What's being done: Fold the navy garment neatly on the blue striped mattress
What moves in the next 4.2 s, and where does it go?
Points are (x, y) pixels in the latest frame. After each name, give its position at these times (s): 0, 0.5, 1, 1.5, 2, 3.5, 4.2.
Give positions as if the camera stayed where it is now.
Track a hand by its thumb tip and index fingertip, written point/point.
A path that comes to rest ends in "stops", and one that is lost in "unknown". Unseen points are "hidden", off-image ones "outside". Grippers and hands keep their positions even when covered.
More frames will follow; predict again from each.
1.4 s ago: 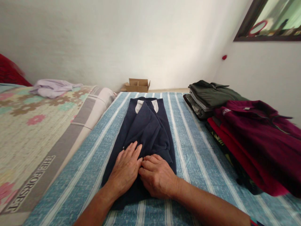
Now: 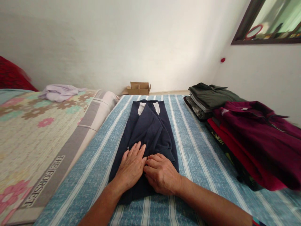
left hand: (143, 158)/(145, 147) (143, 158)/(145, 147) (143, 159)/(144, 147) (138, 160)/(139, 142) (138, 164)/(141, 142) (156, 126)/(149, 120) (161, 119)/(152, 113)
right hand: (145, 176)/(146, 176) (146, 176)/(147, 177) (148, 174)/(145, 173) (140, 184)/(141, 166) (139, 188)/(139, 164) (135, 198)/(132, 169) (134, 190)/(130, 171)

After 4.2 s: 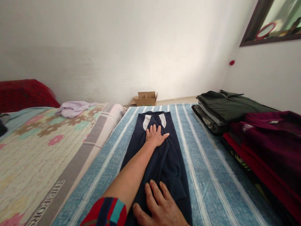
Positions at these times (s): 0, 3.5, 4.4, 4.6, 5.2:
left hand: (168, 132)/(159, 126) (169, 125)/(160, 121) (175, 150)/(166, 139) (174, 153)/(166, 140) unknown

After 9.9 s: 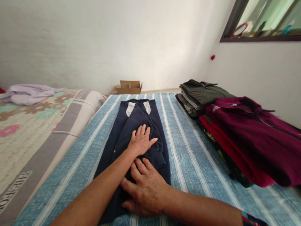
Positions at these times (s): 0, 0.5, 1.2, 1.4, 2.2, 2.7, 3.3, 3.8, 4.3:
right hand: (122, 209)/(120, 178) (122, 209)/(120, 178) (122, 209)/(120, 178) (122, 208)/(120, 177) (121, 209)/(119, 177) (120, 210)/(117, 177) (119, 213)/(115, 180) (117, 215)/(114, 180) (118, 215)/(116, 183)

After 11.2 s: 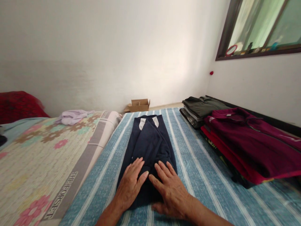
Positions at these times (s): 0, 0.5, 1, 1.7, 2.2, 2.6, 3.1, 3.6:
navy garment with white patches: (148, 155) (148, 155) (148, 155) (150, 149) (151, 147) (151, 147) (152, 147) (150, 149)
left hand: (145, 173)/(146, 162) (142, 208)/(147, 179) (135, 202)/(149, 180) (131, 203)/(151, 180) (131, 194)/(151, 178) (134, 190)/(150, 176) (135, 189)/(148, 176) (132, 190)/(147, 178)

